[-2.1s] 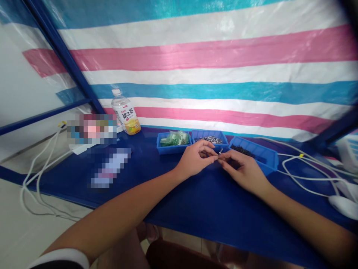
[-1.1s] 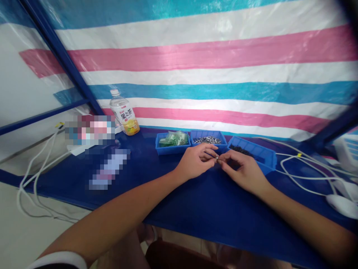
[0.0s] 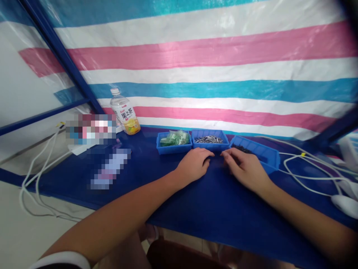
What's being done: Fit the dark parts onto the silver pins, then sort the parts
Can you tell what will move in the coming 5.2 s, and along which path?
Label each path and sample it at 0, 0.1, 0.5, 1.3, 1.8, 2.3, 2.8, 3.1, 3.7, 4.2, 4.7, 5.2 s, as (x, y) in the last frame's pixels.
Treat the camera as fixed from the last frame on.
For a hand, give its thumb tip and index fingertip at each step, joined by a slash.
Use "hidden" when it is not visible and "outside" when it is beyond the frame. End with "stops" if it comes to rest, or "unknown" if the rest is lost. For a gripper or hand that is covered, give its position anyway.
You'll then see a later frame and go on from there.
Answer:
small dark part: hidden hidden hidden hidden (215, 151) (221, 154) (220, 157) (220, 156) (219, 154) (217, 155) (219, 157) (218, 158)
left hand: (209, 160)/(216, 157) (209, 160)/(216, 155) (211, 159)/(217, 155) (212, 158)/(216, 155) (211, 154)/(216, 149) (219, 157)/(223, 154) (220, 159)/(221, 150) (220, 157)/(220, 147) (216, 155)/(223, 151) (217, 154)/(216, 150) (218, 160)/(216, 150) (218, 160)/(217, 145)
right hand: (223, 155)/(222, 161) (224, 160)/(221, 158) (224, 162)/(217, 158) (227, 159)/(221, 156) (224, 160)/(215, 155) (222, 159)/(223, 158) (221, 162)/(223, 160) (225, 159)/(226, 146) (225, 160)/(222, 157) (222, 162)/(216, 160) (224, 160)/(220, 159) (220, 162)/(217, 161)

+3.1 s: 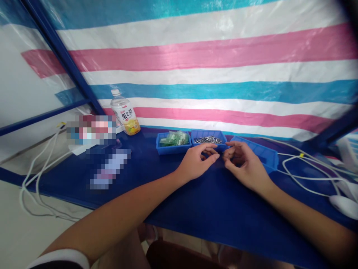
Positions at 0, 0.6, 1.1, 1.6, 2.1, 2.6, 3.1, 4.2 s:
small dark part: (219, 157) (218, 155) (216, 156) (218, 157) (217, 158) (227, 147) (217, 153) (222, 155)
left hand: (219, 157)/(219, 147) (215, 156)/(222, 151) (216, 155)/(215, 150) (217, 161)/(215, 151) (217, 161)/(216, 145) (215, 152)/(213, 144) (213, 152)/(213, 145) (217, 156)/(218, 150)
right hand: (224, 159)/(225, 146) (223, 160)/(221, 158) (221, 162)/(215, 160) (223, 161)/(219, 159) (219, 162)/(216, 161) (231, 147)/(227, 150) (225, 160)/(217, 157) (226, 160)/(223, 158)

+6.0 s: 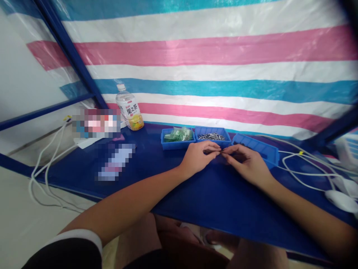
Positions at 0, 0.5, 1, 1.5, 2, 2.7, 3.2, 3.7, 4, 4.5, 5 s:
blue plastic bin: (256, 150) (256, 150) (256, 150) (265, 156) (274, 162) (232, 150) (218, 147) (208, 146) (212, 145) (230, 141) (269, 144)
pile of small black parts: (247, 147) (247, 147) (253, 152) (259, 157) (266, 162) (224, 155) (218, 157) (211, 160) (206, 163) stops
left hand: (218, 154)/(221, 149) (216, 157)/(219, 152) (221, 154)/(222, 144) (217, 152)/(222, 147) (216, 165)/(220, 151) (211, 178)/(207, 143) (212, 182)/(207, 141) (211, 181)/(213, 149) (214, 180)/(213, 151) (215, 179)/(210, 151) (214, 175)/(215, 158)
right hand: (224, 156)/(223, 153) (222, 158)/(220, 153) (233, 152)/(229, 151) unknown

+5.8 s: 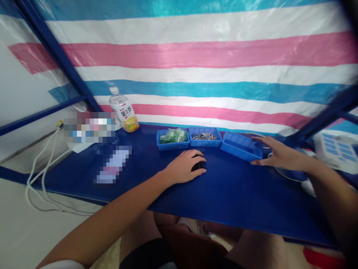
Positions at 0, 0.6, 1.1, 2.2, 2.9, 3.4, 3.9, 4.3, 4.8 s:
blue plastic bin: (205, 137) (205, 137) (203, 137) (233, 160) (217, 158) (201, 153) (198, 153) (213, 155) (208, 139)
pile of silver pins: (204, 137) (204, 137) (203, 137) (231, 161) (201, 166) (199, 174) (205, 171) (209, 168) (209, 168)
left hand: (206, 172)/(208, 163) (206, 172)/(207, 163) (207, 172)/(208, 161) (210, 192)/(207, 143) unknown
right hand: (253, 161)/(248, 137) (236, 151)/(232, 123) (210, 145)/(203, 120) (239, 174)/(227, 133) (211, 168)/(214, 115) (197, 169)/(200, 115) (194, 170)/(196, 119) (206, 164)/(210, 114) unknown

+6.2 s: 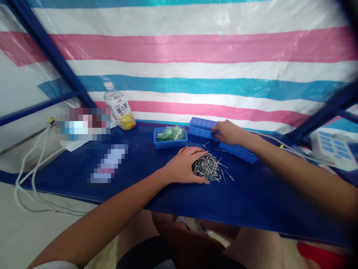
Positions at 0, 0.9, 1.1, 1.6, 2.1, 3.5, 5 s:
blue plastic bin: (239, 151) (240, 144) (243, 144) stops
blue plastic bin: (205, 129) (204, 137) stops
bunch of green plastic bags: (172, 134) (172, 134) (172, 134) (172, 134) (172, 134) (178, 135) (191, 128)
left hand: (210, 185)/(211, 153) (204, 158)/(202, 151) (190, 145)/(194, 140) (187, 141)/(191, 139) (187, 141)/(190, 141) (175, 142)/(174, 135) (181, 130)/(189, 127)
right hand: (215, 136)/(212, 136) (223, 148)/(219, 133) (226, 147)/(220, 141) (223, 145)/(216, 141) stops

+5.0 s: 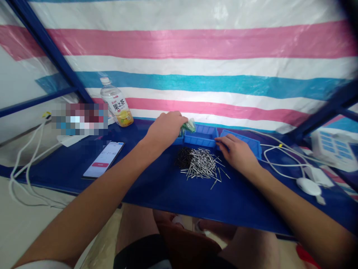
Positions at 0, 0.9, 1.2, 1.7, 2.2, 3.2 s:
bunch of green plastic bags: (187, 126) (206, 151) (208, 152) (199, 154) stops
small green plastic bag: hidden (166, 135) (166, 135) (166, 135) (166, 135) (194, 129)
left hand: (177, 127)/(186, 124) (204, 156)/(201, 145) (216, 157)/(204, 144) (187, 138)/(189, 133) (191, 131)/(195, 129) (194, 131)/(197, 131)

